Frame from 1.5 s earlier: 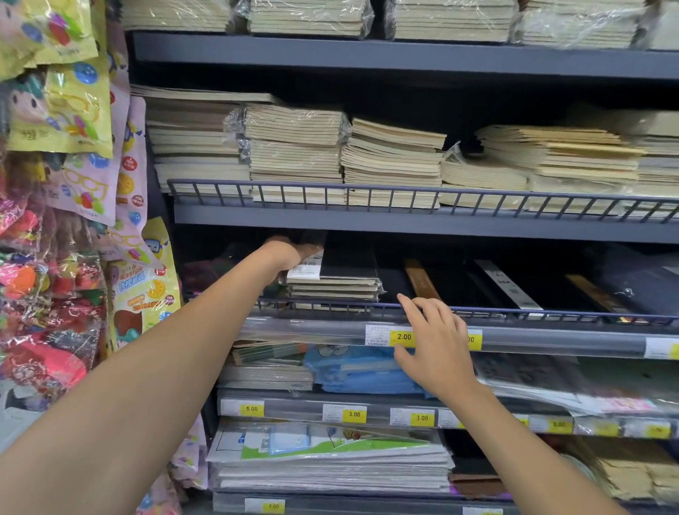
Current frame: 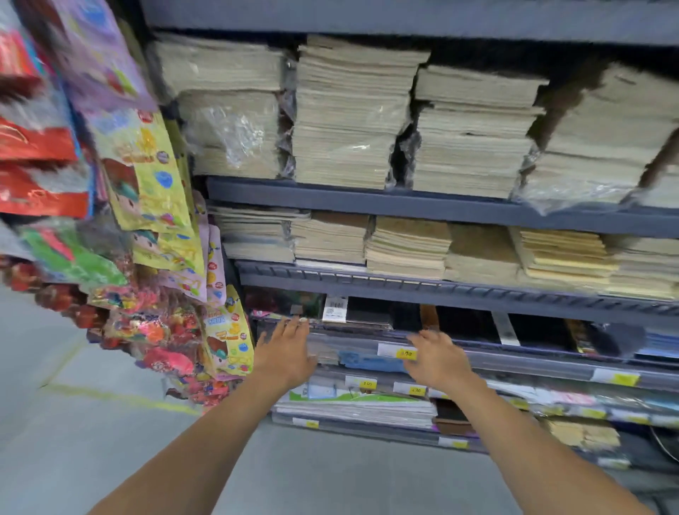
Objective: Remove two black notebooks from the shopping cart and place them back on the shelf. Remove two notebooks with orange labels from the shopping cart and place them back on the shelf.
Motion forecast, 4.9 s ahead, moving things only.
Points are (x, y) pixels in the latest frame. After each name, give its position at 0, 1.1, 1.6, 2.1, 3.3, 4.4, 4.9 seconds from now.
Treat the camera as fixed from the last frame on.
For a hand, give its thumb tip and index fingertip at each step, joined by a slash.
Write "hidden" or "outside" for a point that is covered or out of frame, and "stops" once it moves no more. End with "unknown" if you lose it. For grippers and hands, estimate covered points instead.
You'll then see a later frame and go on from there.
left hand: (316, 352)/(304, 316) outside unknown
right hand: (401, 357)/(408, 331) outside unknown

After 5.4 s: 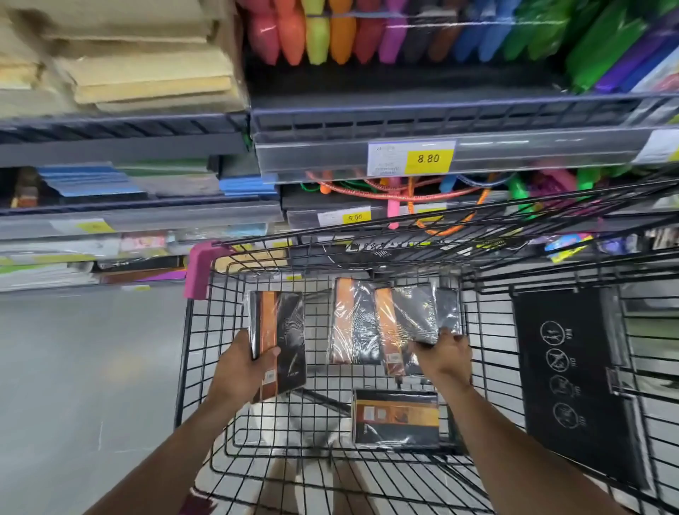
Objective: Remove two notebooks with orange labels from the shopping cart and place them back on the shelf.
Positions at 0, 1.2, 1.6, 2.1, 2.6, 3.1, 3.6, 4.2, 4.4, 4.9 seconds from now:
black notebook with orange label: (278, 342) outside hidden hidden hidden hidden hidden hidden hidden outside
black notebook with orange label: (407, 328) (306, 326) hidden hidden hidden hidden hidden hidden hidden outside
left hand: (276, 347)/(262, 344) outside unknown
right hand: (409, 339)/(437, 337) (349, 367)/(389, 291) unknown

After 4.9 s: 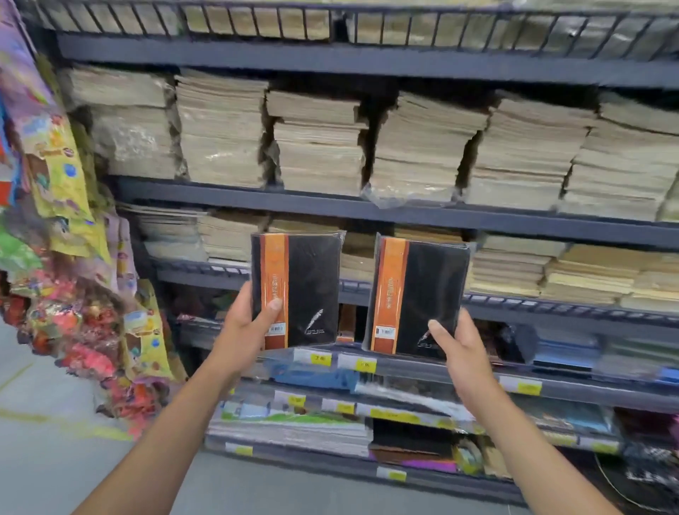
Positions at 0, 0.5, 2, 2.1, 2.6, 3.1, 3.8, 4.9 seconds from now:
black notebook with orange label: (297, 290) (293, 364) (266, 373) (267, 374) (286, 382) (353, 357) (364, 320) (364, 322)
black notebook with orange label: (418, 297) (390, 379) (359, 337) (360, 336) (377, 348) (377, 348) (377, 348) hidden
left hand: (279, 298)/(278, 280) (280, 369)/(278, 353) (251, 371)/(252, 359) (253, 371)/(253, 359) (270, 377)/(275, 370) (350, 348)/(343, 343) (361, 308)/(351, 309) (352, 334)/(342, 320)
right hand: (429, 318)/(431, 300) (403, 378)/(405, 361) (362, 321)/(379, 316) (364, 322)/(384, 315) (388, 320)/(397, 310) (421, 372)/(430, 354) (416, 376)/(431, 354) (415, 376)/(431, 354)

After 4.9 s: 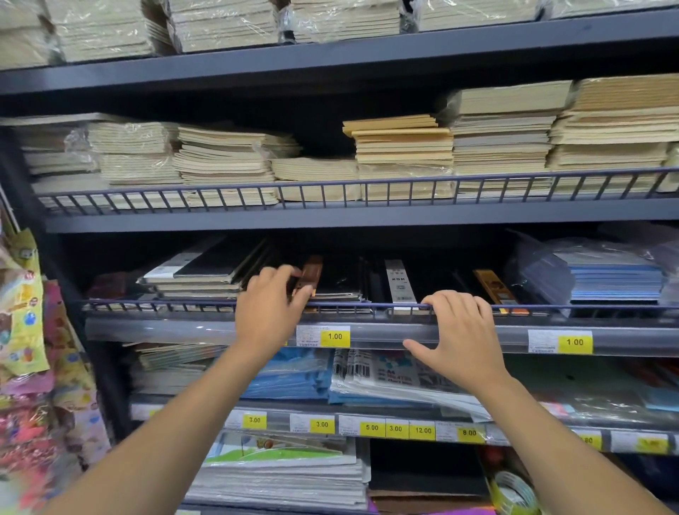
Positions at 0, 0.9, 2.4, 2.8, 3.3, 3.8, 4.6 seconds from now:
left hand: (309, 286)/(296, 273) (292, 349)/(293, 303) unknown

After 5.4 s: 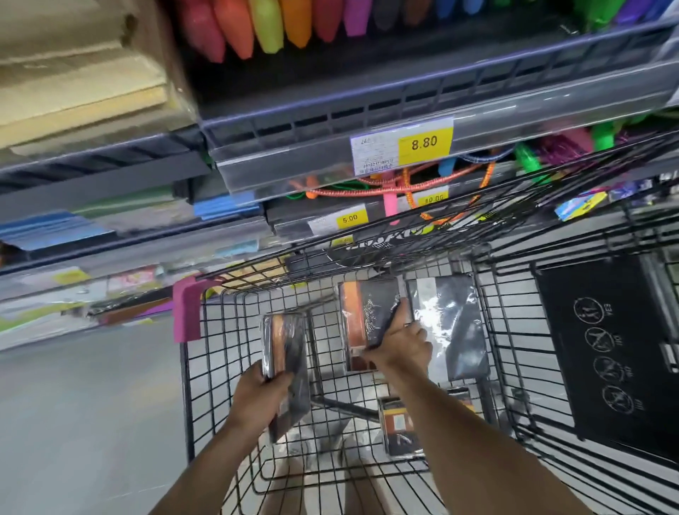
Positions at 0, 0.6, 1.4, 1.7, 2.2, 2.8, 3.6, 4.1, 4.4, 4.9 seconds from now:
black notebook with orange label: (287, 372) (277, 407) outside hidden hidden hidden hidden hidden hidden outside
black notebook with orange label: (373, 322) (413, 355) outside outside hidden outside outside hidden outside outside
left hand: (290, 374)/(288, 368) (295, 404)/(273, 374) outside outside unknown
right hand: (355, 351)/(411, 302) (420, 383)/(437, 362) outside/(274, 464) outside unknown

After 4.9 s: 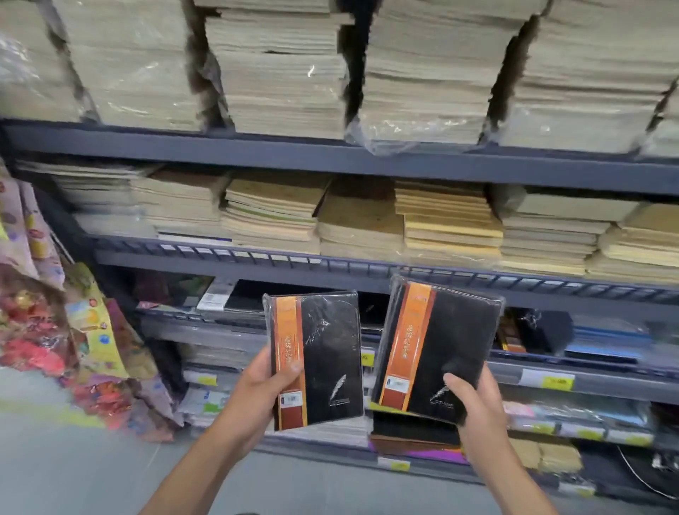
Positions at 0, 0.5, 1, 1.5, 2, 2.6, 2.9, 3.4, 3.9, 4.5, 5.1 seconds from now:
black notebook with orange label: (315, 359) (324, 385) (334, 375) (344, 342) (346, 336) (317, 356) (317, 356) (317, 356) (317, 356) hidden hidden
black notebook with orange label: (437, 350) (429, 352) (462, 358) (464, 366) (461, 368) (416, 367) (385, 355) (372, 289) (368, 285) (358, 294) (361, 295)
left hand: (300, 364)/(302, 342) (310, 351)/(314, 341) (340, 334)/(337, 321) (350, 297)/(336, 282) (347, 296)/(329, 273) (331, 333)/(335, 315) (328, 335)/(333, 315) (320, 340)/(329, 314) (318, 349)/(327, 312) (322, 351)/(325, 311) (324, 348)/(324, 311)
right hand: (439, 371)/(445, 345) (418, 370)/(424, 359) (451, 382)/(454, 358) (456, 390)/(456, 371) (449, 390)/(452, 371) (412, 385)/(425, 377) (395, 379)/(400, 356) (381, 300)/(391, 288) (375, 292)/(396, 274) (371, 318)/(393, 300) (374, 342)/(392, 326)

